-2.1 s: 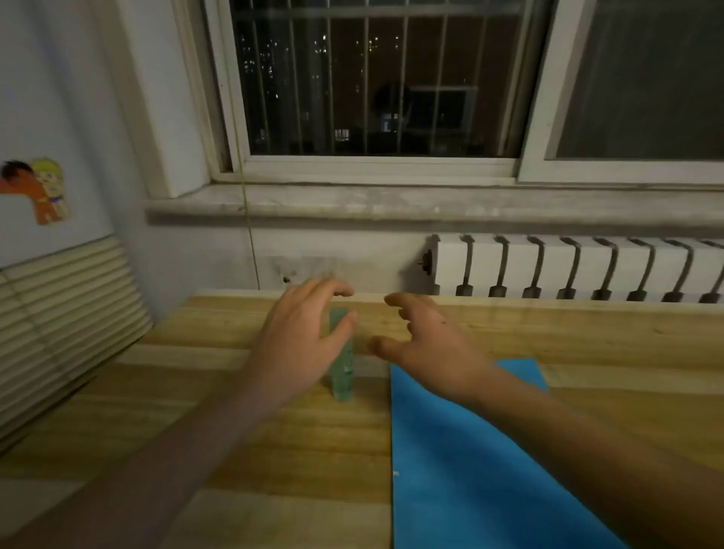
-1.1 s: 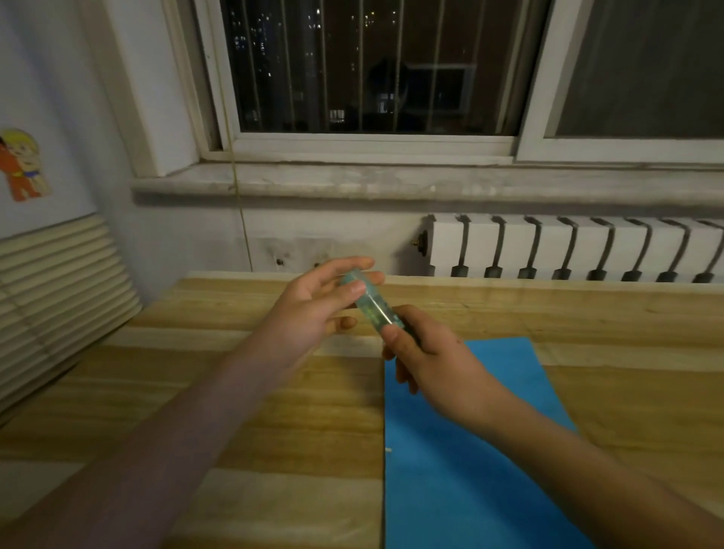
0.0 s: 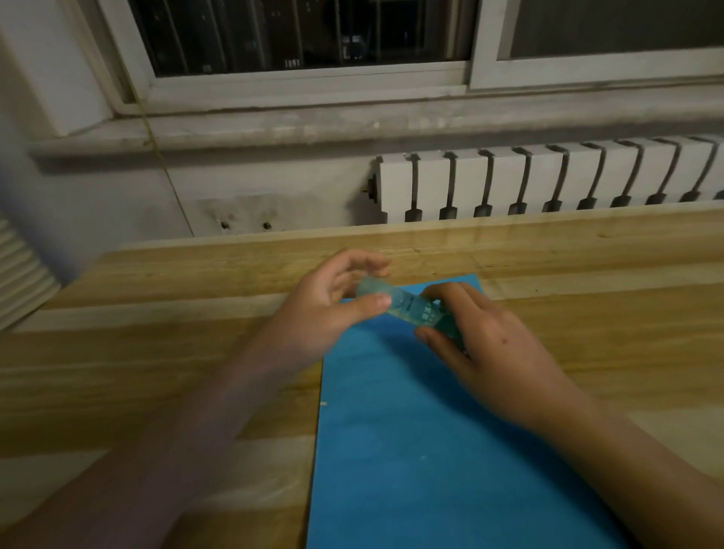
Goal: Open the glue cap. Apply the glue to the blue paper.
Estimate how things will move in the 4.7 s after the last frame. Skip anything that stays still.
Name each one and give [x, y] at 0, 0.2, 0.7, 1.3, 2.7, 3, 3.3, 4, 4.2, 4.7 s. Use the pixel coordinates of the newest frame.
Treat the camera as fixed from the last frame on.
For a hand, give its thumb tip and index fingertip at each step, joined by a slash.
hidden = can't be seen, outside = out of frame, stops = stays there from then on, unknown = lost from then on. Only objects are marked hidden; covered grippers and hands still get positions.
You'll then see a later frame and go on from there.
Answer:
translucent teal glue tube: [417, 310] [417, 313] [424, 315] [421, 321] [375, 270] [369, 273] [369, 274] [382, 273] [387, 273] [401, 273]
small translucent glue cap: [370, 290] [368, 293] [337, 288] [301, 298] stops
left hand: [390, 297]/[390, 271] [381, 304]/[392, 284] [351, 279]/[345, 281] [317, 306]/[302, 293] [332, 319]/[336, 304] stops
right hand: [419, 330]/[424, 299] [421, 331]/[423, 301] [420, 334]/[428, 306] [415, 340]/[433, 322] [367, 268]/[374, 269] [360, 271]/[368, 274] [360, 272]/[367, 277] [372, 269]/[379, 274] [377, 269]/[383, 273] [392, 268]/[398, 270]

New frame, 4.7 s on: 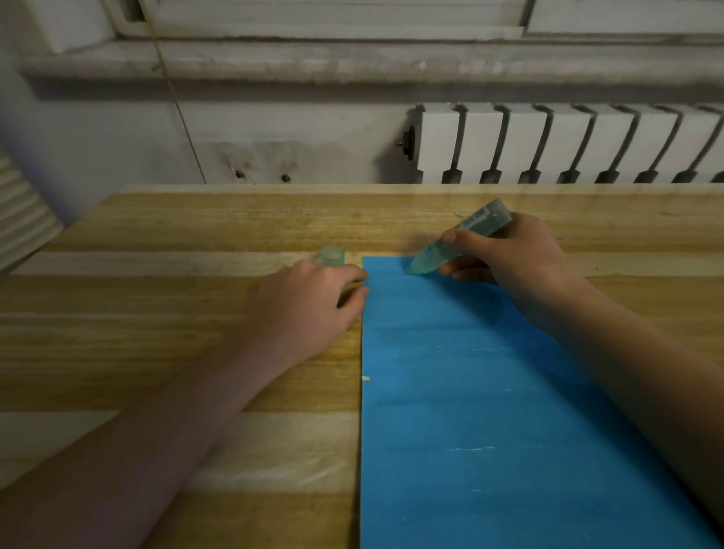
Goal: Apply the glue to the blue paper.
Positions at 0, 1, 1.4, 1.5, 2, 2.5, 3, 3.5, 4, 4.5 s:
translucent teal glue tube: [460, 237] [480, 237] [488, 235] [490, 234] [497, 234] [506, 231] [517, 231] [527, 230] [538, 232] [548, 232]
right hand: [444, 231]/[449, 234] [463, 228]/[468, 235] [471, 224]/[476, 232] [474, 224]/[480, 230] [483, 222]/[487, 229] [491, 221]/[495, 230] [503, 222]/[502, 233] [517, 219]/[515, 231] [529, 219]/[527, 229] [539, 215]/[543, 224]

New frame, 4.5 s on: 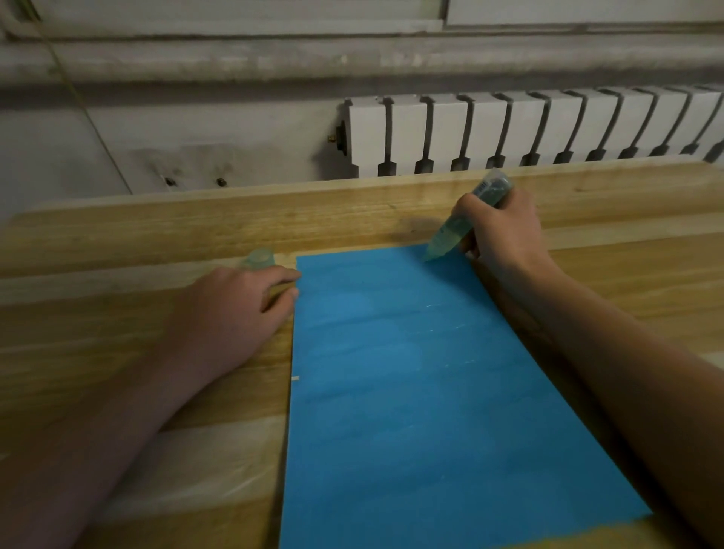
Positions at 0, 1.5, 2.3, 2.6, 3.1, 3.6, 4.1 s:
translucent teal glue tube: [467, 216] [496, 212] [426, 201] [380, 232] [358, 248] stops
right hand: [457, 201]/[462, 208] [486, 196]/[487, 207] [406, 193]/[417, 197] [362, 232]/[368, 236] [347, 246]/[350, 252] [342, 251]/[346, 260] [348, 246]/[351, 258]

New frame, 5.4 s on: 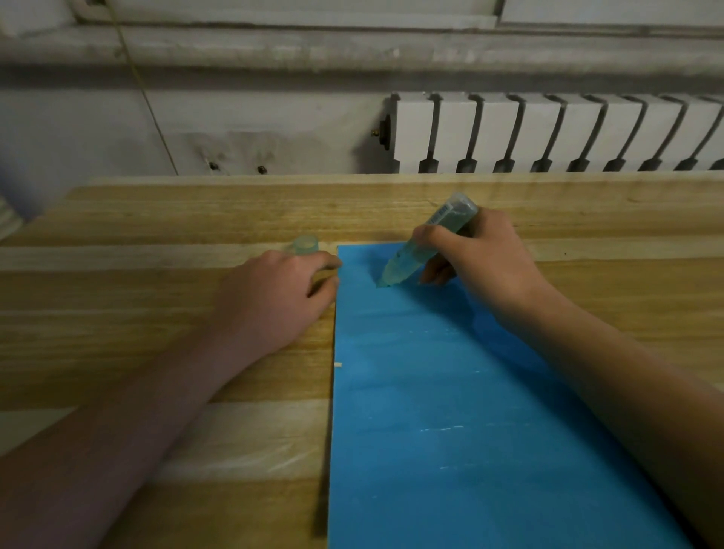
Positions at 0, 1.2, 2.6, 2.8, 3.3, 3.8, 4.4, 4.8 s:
translucent teal glue tube: [429, 240] [448, 242] [473, 243] [478, 244] [483, 243] [485, 242] [488, 243] [493, 244]
right hand: [418, 230]/[418, 244] [440, 231]/[438, 242] [466, 226]/[464, 239] [470, 225]/[469, 239] [474, 230]/[473, 241] [466, 233]/[474, 236] [463, 240]/[481, 234] [468, 245]/[482, 239]

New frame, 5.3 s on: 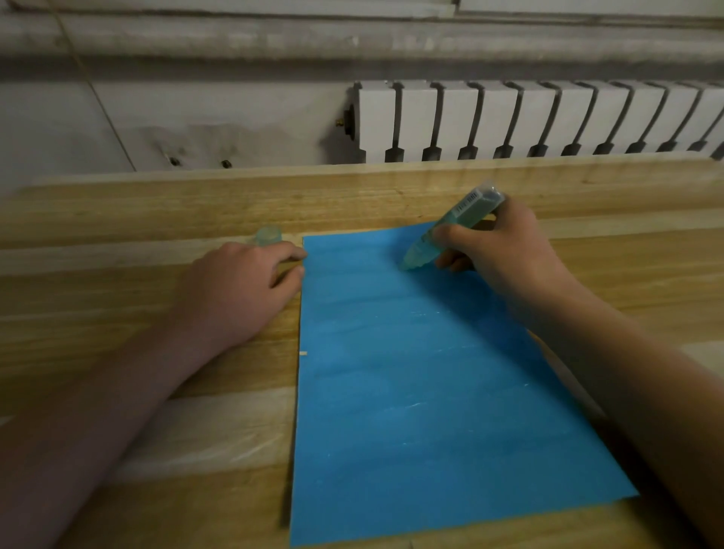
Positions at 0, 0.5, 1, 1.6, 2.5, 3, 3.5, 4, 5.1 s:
translucent teal glue tube: [455, 226] [463, 227] [472, 228] [479, 223] [492, 223] [495, 222] [506, 222] [518, 219] [537, 212]
right hand: [435, 229]/[450, 218] [445, 226]/[460, 214] [457, 226]/[472, 212] [460, 223]/[481, 206] [475, 219]/[496, 204] [477, 218]/[497, 200] [490, 214]/[515, 194] [500, 210]/[525, 190] [514, 202]/[546, 178]

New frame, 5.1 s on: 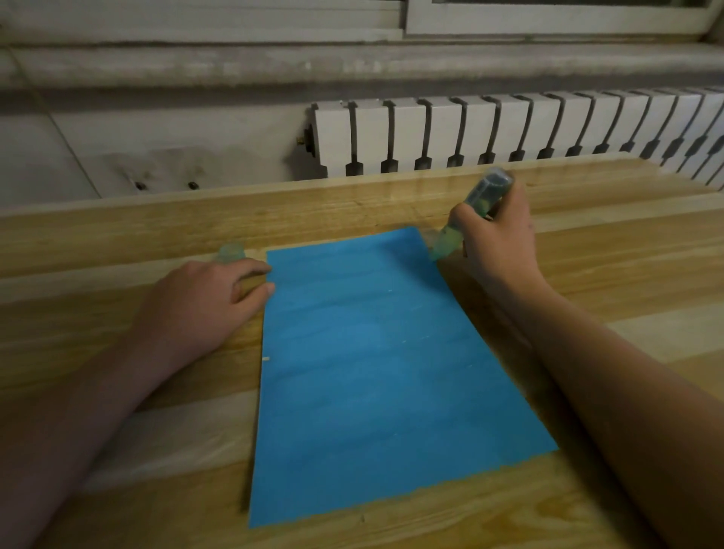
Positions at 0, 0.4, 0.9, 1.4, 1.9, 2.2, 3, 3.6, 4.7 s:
translucent teal glue tube: [472, 215] [456, 200] [365, 249] [332, 259] [332, 265] [335, 264] [345, 261] [352, 259] [365, 256]
right hand: [452, 207]/[475, 185] [440, 201]/[467, 171] [355, 241]/[370, 233] [325, 260]/[338, 250] [324, 265]/[336, 255] [325, 263]/[340, 256] [336, 259]/[349, 251] [340, 255]/[356, 248] [355, 248]/[367, 241]

